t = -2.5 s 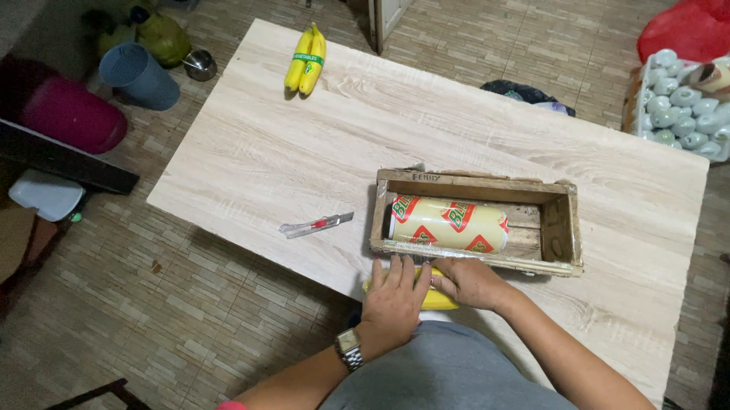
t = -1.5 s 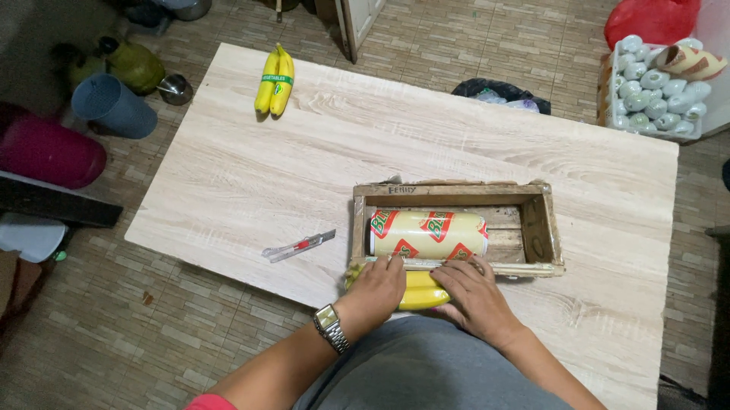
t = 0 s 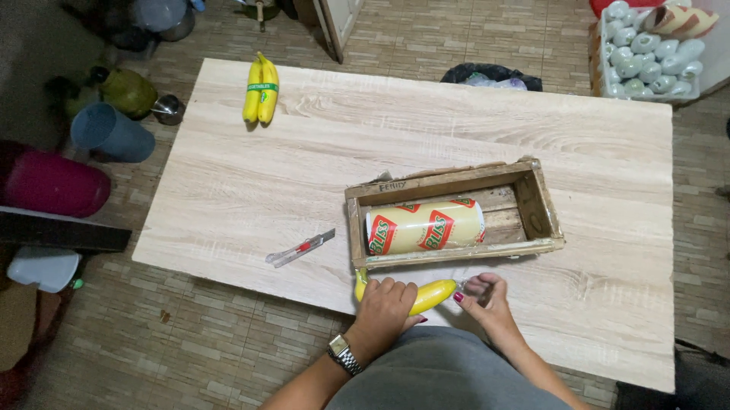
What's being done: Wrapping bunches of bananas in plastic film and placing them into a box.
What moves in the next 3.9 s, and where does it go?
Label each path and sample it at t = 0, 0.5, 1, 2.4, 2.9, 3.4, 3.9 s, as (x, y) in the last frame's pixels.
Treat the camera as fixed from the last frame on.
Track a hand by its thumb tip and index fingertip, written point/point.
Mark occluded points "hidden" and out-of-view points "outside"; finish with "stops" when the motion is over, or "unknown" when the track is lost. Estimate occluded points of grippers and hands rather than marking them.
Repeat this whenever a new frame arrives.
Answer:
banana bunch with green band: (408, 297) (406, 299) (403, 302) (411, 303) (413, 304) (405, 306) (406, 315)
clear utility knife with red slider: (302, 248) (302, 248) (297, 242) (435, 268) (433, 268) (368, 274) (322, 282)
left hand: (423, 322)/(411, 293) (422, 318)/(406, 287) (297, 256)/(291, 248) (431, 277)/(456, 266) (428, 277)/(457, 266) (354, 288)/(388, 274) (289, 297)/(331, 281)
right hand: (462, 299)/(480, 278) (435, 295)/(433, 278) (436, 301)/(435, 280) (431, 308)/(437, 275) (433, 309)/(438, 272) (437, 305)/(436, 286) (439, 310)/(434, 297)

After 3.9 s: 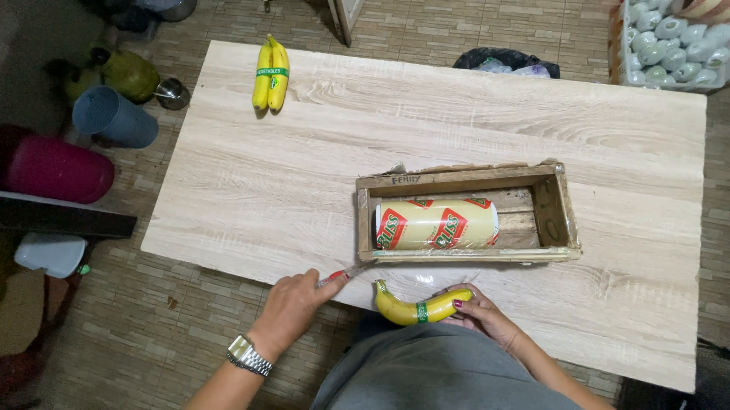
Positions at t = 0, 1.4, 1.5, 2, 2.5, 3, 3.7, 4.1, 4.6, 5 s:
banana bunch with green band: (421, 310) (413, 354) (410, 355) (413, 330) (429, 300) (440, 287) (446, 296) (442, 292) (438, 280) (442, 264)
clear utility knife with red slider: (338, 277) (320, 259) stops
left hand: (303, 291)/(346, 275) (423, 307)/(461, 333) (423, 323)/(445, 355) (415, 368)/(421, 328) (447, 324)/(436, 284) (452, 317)/(444, 284) (454, 324)/(446, 268) (451, 318)/(447, 278) (453, 296)/(445, 274) (411, 240)/(424, 241)
right hand: (455, 305)/(449, 292) (449, 335)/(439, 310) (441, 339)/(430, 316) (436, 323)/(441, 301) (466, 285)/(457, 265) (480, 259)/(476, 260) (451, 265)/(454, 270) (443, 270)/(443, 274) (452, 272)/(442, 250) (477, 229)/(473, 222)

